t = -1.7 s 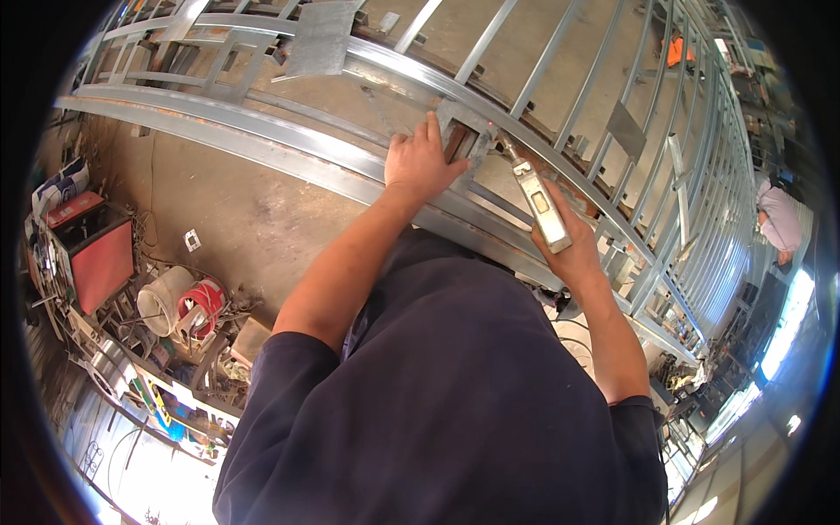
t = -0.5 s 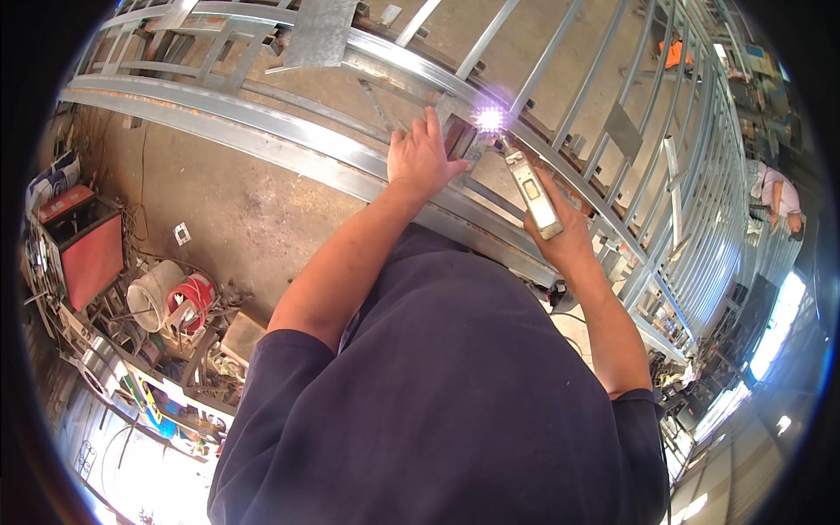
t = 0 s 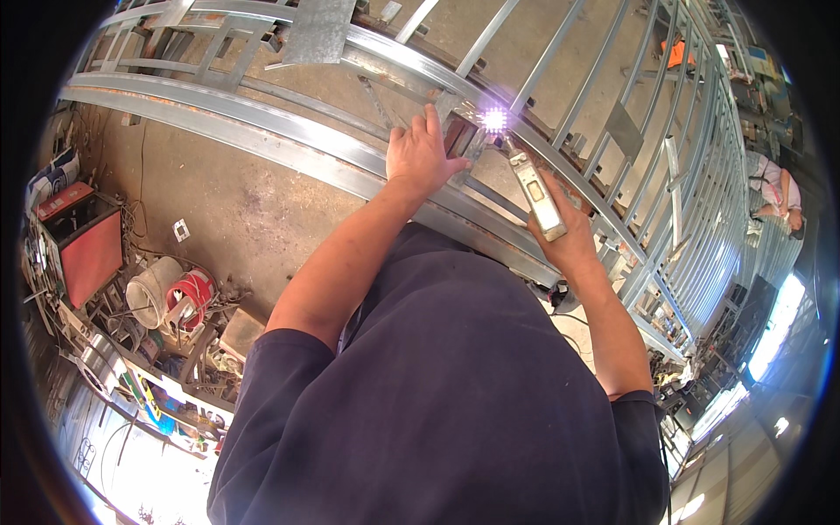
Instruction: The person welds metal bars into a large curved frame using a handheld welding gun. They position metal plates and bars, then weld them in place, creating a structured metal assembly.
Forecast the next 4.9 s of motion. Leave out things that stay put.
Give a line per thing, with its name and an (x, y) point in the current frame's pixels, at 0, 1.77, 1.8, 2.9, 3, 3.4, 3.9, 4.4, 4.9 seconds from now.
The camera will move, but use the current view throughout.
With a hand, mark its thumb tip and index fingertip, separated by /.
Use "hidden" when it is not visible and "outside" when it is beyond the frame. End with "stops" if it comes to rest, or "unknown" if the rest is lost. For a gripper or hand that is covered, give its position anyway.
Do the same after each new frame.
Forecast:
welding gun with red handle: (537, 197) (510, 171) (511, 171) (517, 175) (518, 176) (552, 187) (550, 202) stops
left hand: (467, 166)/(425, 105) (282, 116)/(242, 146) stops
right hand: (530, 222)/(540, 172) (512, 193)/(495, 181) (512, 193)/(496, 182) (517, 196)/(510, 190) (518, 197)/(511, 191) (555, 206)/(543, 193) (553, 219)/(542, 208) stops

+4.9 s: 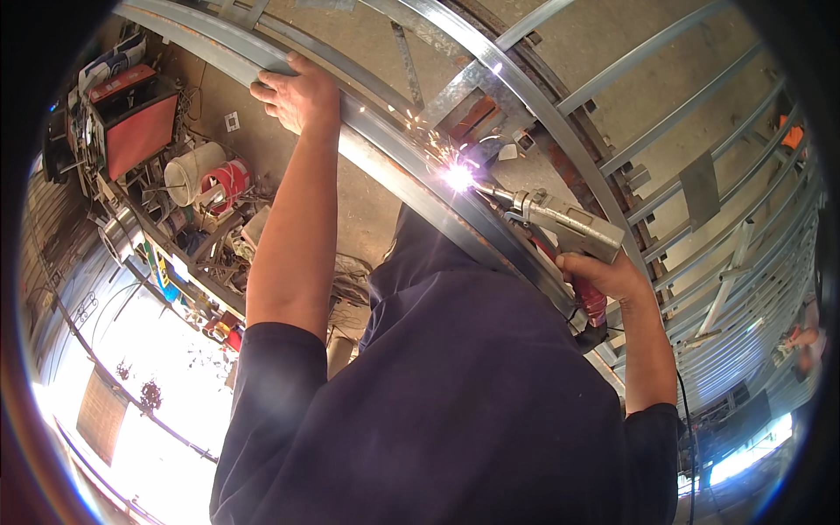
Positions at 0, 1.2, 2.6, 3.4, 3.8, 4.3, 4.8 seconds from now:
welding gun with red handle: (572, 236) (613, 295) (609, 281) stops
rectangular galvanized metal plate: (700, 189) (700, 189) (686, 184) (592, 88) (572, 136) (562, 133) (582, 128)
metal spacer jig with two crossbars: (726, 282) (726, 282) (726, 282) (727, 224) (704, 137) (691, 114) (686, 115)
right hand: (561, 261)/(558, 238) (600, 311)/(606, 286) (615, 294)/(623, 272) (740, 227)/(731, 215) (708, 132)/(692, 124) (685, 114)/(677, 118) (672, 115)/(686, 131)

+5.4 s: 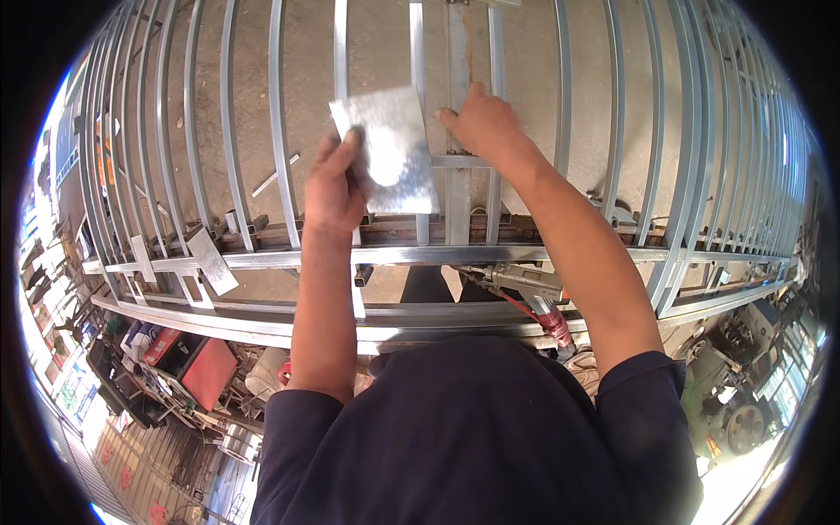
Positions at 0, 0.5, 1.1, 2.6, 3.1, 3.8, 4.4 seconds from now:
welding gun with red handle: (532, 289) (532, 289) (532, 289) (532, 289) (532, 289) (532, 327) hidden
rectangular galvanized metal plate: (387, 151) (458, 35) outside outside outside outside outside
left hand: (350, 137)/(355, 127) (413, 5)/(413, 6) outside outside unknown
right hand: (445, 114)/(480, 104) (494, 35)/(489, 37) outside outside (617, 186)/(627, 169) (529, 345)/(541, 333) (735, 206)/(736, 194)

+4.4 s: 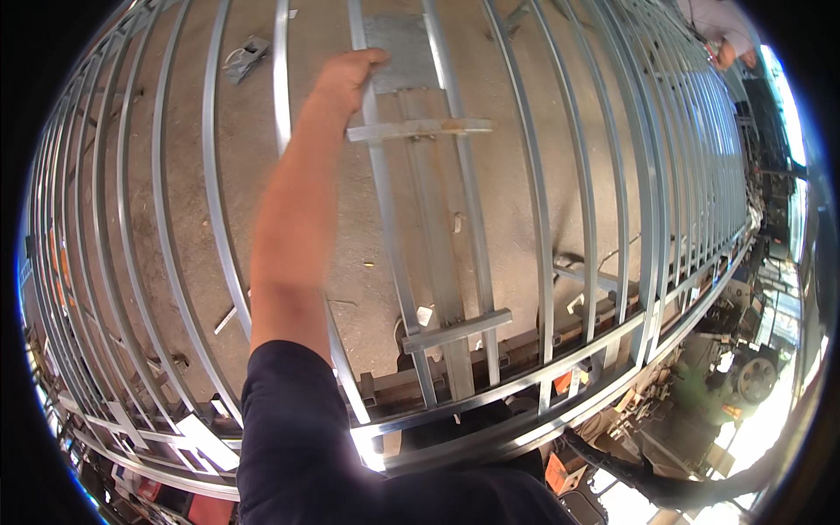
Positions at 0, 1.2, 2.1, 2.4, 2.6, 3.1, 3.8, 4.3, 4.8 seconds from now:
welding gun with red handle: hidden (463, 65) (453, 67) (450, 66) (451, 65) (457, 63) (461, 66) (540, 40) (464, 44)
rectangular galvanized metal plate: (399, 52) (379, 74) (382, 76) (380, 76) (380, 75) (386, 72) (391, 73) (392, 60) (400, 56)
left hand: (383, 51)/(380, 54) (366, 61)/(372, 65) (372, 58)/(377, 67) (371, 58)/(381, 64) (372, 57)/(381, 64) (375, 57)/(382, 64) (376, 59)/(383, 65) (382, 56)/(382, 61) (393, 53)/(391, 59)
right hand: (723, 333)/(720, 305) (453, 56)/(437, 60) (438, 66)/(433, 70) (436, 66)/(431, 70) (434, 66)/(432, 70) (435, 69)/(435, 70) (439, 74)/(438, 77) (523, 43)/(522, 38) (447, 43)/(465, 48)

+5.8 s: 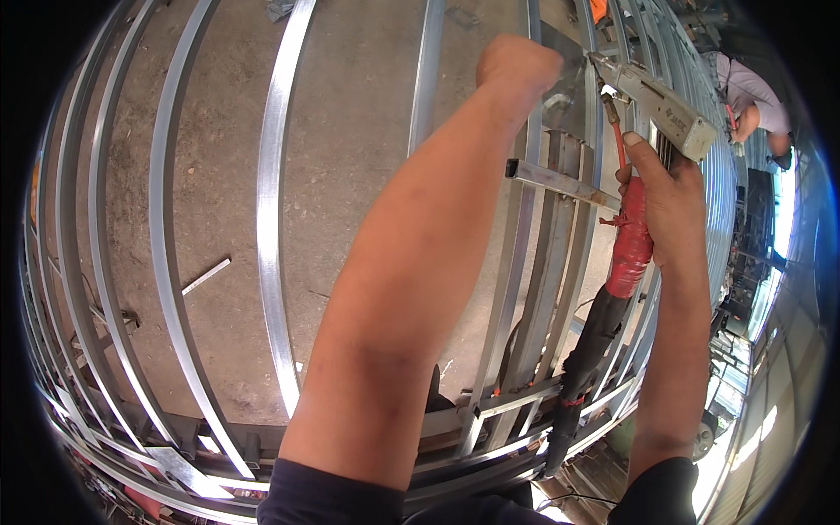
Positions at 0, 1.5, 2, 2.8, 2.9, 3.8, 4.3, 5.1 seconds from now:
welding gun with red handle: (652, 144) (644, 144) stops
left hand: (541, 71)/(536, 77) (549, 71)/(544, 73) (551, 77)/(546, 77) (553, 78)/(545, 73) (553, 78)/(545, 74) (556, 83)/(547, 78) (555, 82)/(548, 78) (556, 75)/(544, 74)
right hand: (628, 137)/(629, 141) (619, 135)/(628, 141) (616, 136)/(624, 139) stops

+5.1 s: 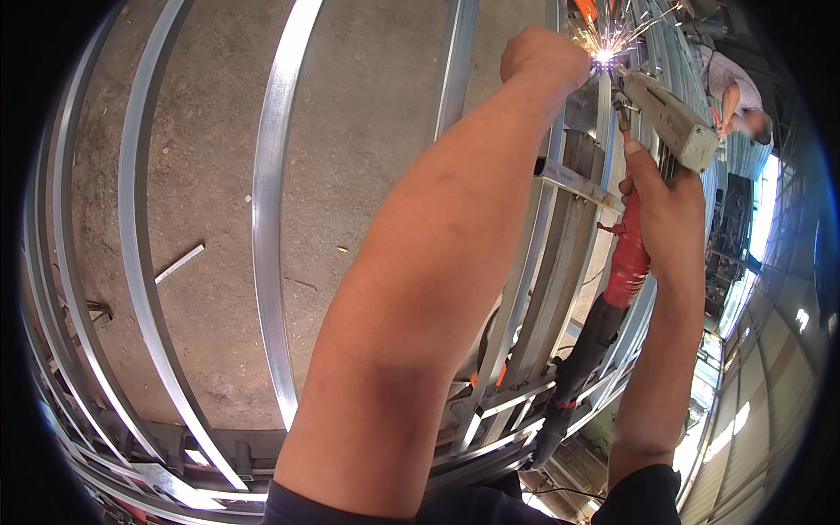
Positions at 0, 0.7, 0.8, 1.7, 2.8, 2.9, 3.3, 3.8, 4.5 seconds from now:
welding gun with red handle: (655, 155) (688, 178) (706, 194) (659, 268) (657, 267) (657, 269) (659, 273) (664, 283) (709, 266)
rectangular galvanized metal plate: (585, 91) (581, 82) (577, 82) (576, 78) (582, 82) (583, 83) (583, 82) (583, 85) (558, 69)
left hand: (570, 71)/(555, 69) (563, 66)/(555, 68) (566, 67)/(553, 69) (570, 87)/(547, 72) (581, 88)/(568, 89) (580, 89)/(565, 88) (581, 90)/(562, 86) (576, 89)/(560, 86) (533, 15)/(500, 26)
right hand: (630, 144)/(635, 151) (669, 175)/(663, 182) (689, 193)/(680, 192) (638, 272)/(638, 261) (632, 269)/(635, 261) (633, 270)/(637, 260) (636, 274)/(637, 266) (647, 285)/(649, 270) (729, 256)/(692, 240)

